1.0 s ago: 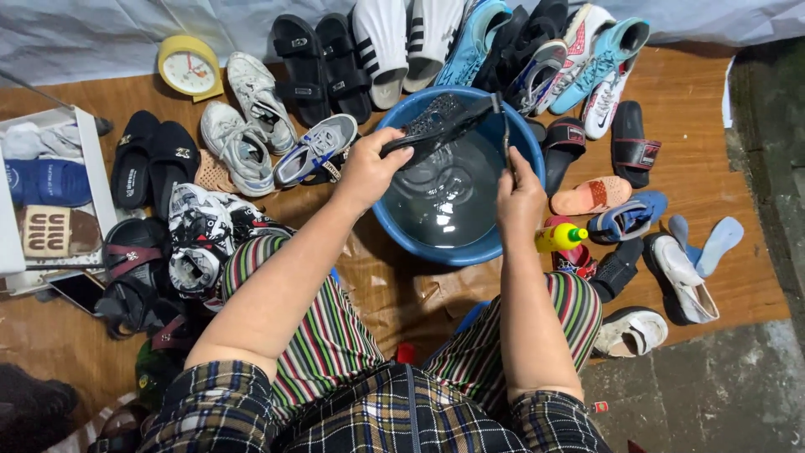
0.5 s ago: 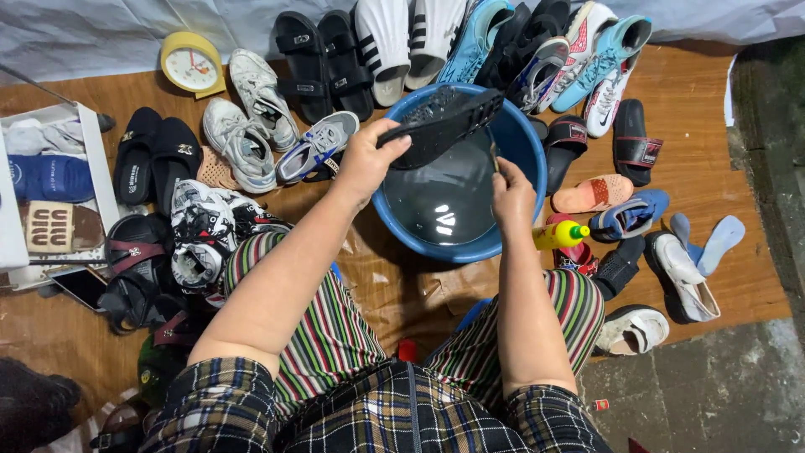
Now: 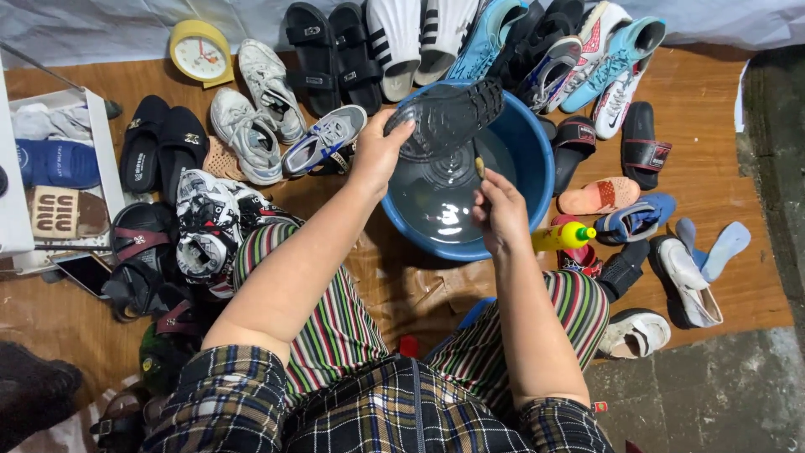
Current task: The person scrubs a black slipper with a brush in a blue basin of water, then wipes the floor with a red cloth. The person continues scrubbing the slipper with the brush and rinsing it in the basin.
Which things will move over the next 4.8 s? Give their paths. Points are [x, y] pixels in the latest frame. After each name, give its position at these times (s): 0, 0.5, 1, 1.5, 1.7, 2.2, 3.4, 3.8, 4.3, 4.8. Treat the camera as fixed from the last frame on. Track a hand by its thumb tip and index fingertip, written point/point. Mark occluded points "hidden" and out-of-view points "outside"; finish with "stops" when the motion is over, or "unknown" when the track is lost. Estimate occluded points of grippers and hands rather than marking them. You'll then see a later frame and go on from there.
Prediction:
black slipper with textured strap: [444, 117] [456, 108] [463, 111] [457, 115] [450, 119] [452, 128] [446, 149] [450, 144] [452, 155] [441, 176]
thin long-handled scrub brush: [479, 164] [494, 158] [499, 155] [524, 152] [473, 153] [476, 149] [464, 144] [417, 163] [434, 145] [420, 132]
left hand: [413, 118]/[406, 114] [405, 119]/[394, 113] [432, 129]/[412, 111] [411, 132]/[404, 135] [410, 130]/[404, 130] [410, 136]/[409, 122] [431, 143]/[411, 162] [428, 158]/[411, 164] [421, 170]/[420, 154] [425, 152]/[432, 143]
right hand: [486, 181]/[484, 168] [503, 181]/[499, 164] [511, 182]/[508, 163] [523, 184]/[526, 160] [485, 191]/[485, 162] [487, 186]/[486, 158] [471, 180]/[472, 169] [426, 189]/[429, 174] [439, 171]/[452, 141] [459, 164]/[463, 159]

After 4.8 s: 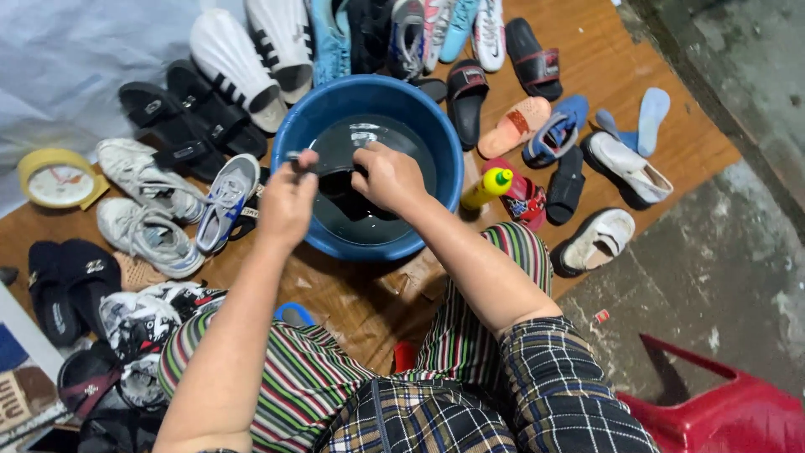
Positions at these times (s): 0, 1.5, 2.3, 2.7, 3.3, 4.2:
black slipper with textured strap: [346, 191] [401, 189] [401, 147] [398, 135] [390, 138] [348, 154]
thin long-handled scrub brush: [297, 164] hidden hidden [350, 152] [321, 149] hidden
left hand: [311, 180]/[316, 168] [331, 222]/[330, 227] [335, 170]/[337, 150] [343, 174]/[346, 154] [314, 182]/[315, 163] [237, 180]/[240, 176]
right hand: [356, 173]/[359, 166] [422, 187]/[420, 161] [433, 145]/[430, 129] [436, 133]/[426, 121] [432, 131]/[420, 117] [394, 175]/[392, 174]

